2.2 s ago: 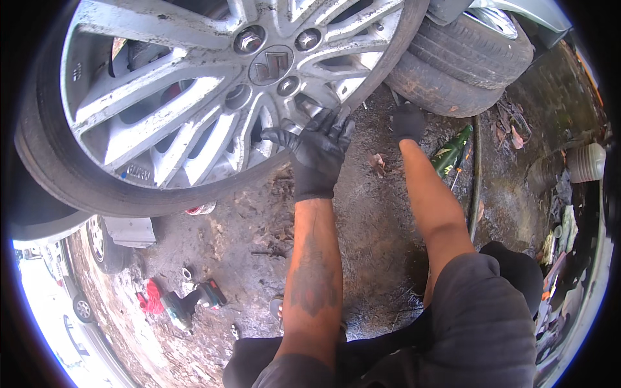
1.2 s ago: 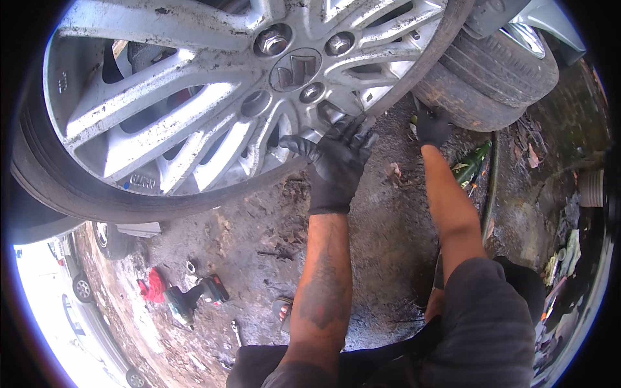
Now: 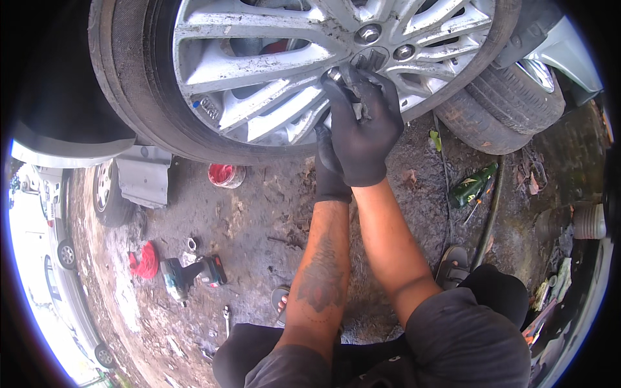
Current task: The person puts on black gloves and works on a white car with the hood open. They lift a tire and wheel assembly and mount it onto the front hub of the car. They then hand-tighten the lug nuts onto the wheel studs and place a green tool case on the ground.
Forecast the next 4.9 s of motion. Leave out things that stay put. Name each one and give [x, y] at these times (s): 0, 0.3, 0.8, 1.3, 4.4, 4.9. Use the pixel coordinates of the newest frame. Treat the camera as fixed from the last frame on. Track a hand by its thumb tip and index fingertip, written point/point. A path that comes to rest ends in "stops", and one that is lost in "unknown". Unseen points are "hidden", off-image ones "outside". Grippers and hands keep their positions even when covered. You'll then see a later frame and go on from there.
chrome lug nut: [334, 75] [331, 77] [335, 73] [334, 74] [378, 76] [378, 76]
left hand: [303, 119]/[348, 100] [306, 121]/[345, 102] [313, 119]/[344, 100] [313, 119]/[342, 100] [444, 123]/[431, 117] [180, 260]/[150, 256]
right hand: [332, 89]/[345, 73] [327, 91]/[341, 77] [326, 86]/[343, 81] [328, 84]/[342, 83] [428, 66]/[410, 34] [408, 55]/[406, 45]

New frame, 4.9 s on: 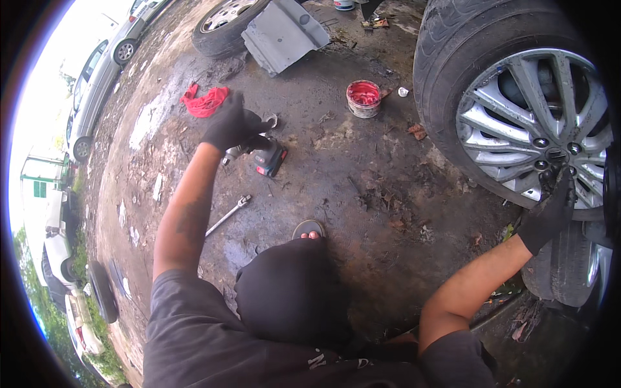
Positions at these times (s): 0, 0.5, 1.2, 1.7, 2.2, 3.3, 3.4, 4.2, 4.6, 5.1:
teal cordless impact wrench: [258, 148] [257, 140] [257, 136] [243, 137] stops
left hand: [268, 125]/[239, 96] [266, 143]/[243, 129] [270, 141]/[247, 127] [209, 237]/[193, 214] [124, 235]/[125, 242] unknown
right hand: [563, 175]/[564, 168] [484, 183]/[492, 148] [341, 237]/[342, 212] [328, 344]/[355, 287] unknown

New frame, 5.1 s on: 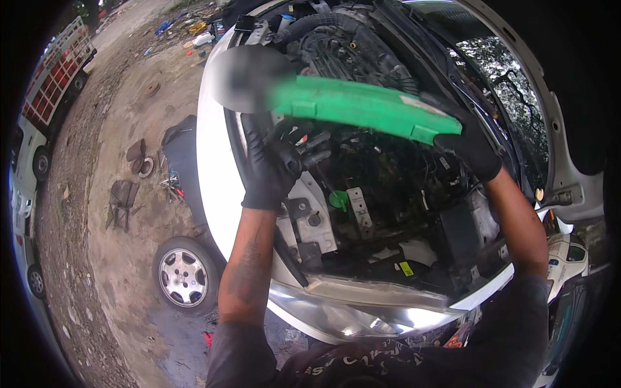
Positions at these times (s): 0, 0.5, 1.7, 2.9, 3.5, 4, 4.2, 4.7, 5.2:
green plastic tool case: [361, 109] [395, 348] outside outside outside outside outside outside [296, 366]
left hand: [251, 126]/[297, 117] [382, 383]/[376, 348] outside outside outside outside outside outside outside
right hand: [435, 142]/[424, 100] [450, 340]/[436, 312] outside outside outside outside outside outside [300, 372]/[302, 368]

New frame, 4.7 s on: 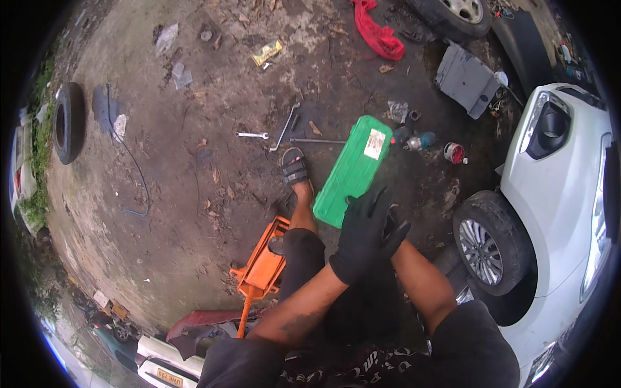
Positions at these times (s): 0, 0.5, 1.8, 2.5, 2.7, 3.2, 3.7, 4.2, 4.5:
green plastic tool case: [354, 171] [340, 112] [338, 104] [334, 109] stops
left hand: [397, 224]/[387, 192] [332, 167]/[317, 150] [329, 158]/[317, 147] [330, 159]/[321, 151] [331, 157]/[322, 149] [334, 158]/[323, 148] [335, 156]/[326, 147] [332, 156]/[321, 146] [330, 155]/[324, 147]
right hand: [371, 203]/[358, 187] [327, 120]/[329, 124] [306, 106]/[323, 97] [330, 104]/[329, 108] [339, 111]/[343, 107] [344, 118]/[346, 117] [352, 127]/[346, 122] [347, 125]/[344, 121] [344, 126]/[343, 125]

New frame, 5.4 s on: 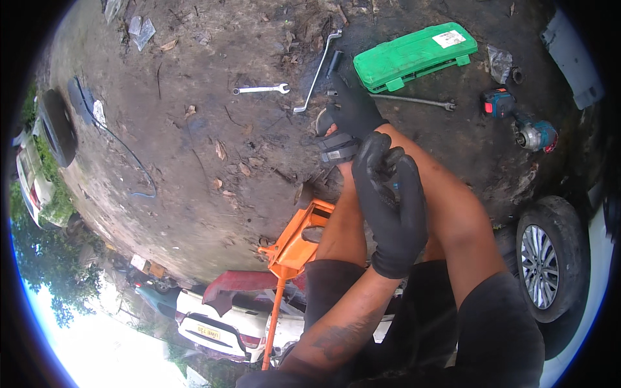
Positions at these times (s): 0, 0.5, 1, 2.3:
black deep socket: [334, 64] [327, 93] hidden hidden
left hand: [396, 164]/[383, 143] [372, 176]/[359, 149] [392, 186]/[379, 159] [245, 273]/[245, 263]
right hand: [333, 100]/[337, 78] [331, 87]/[333, 79] [424, 86]/[423, 79] [484, 183]/[480, 172]

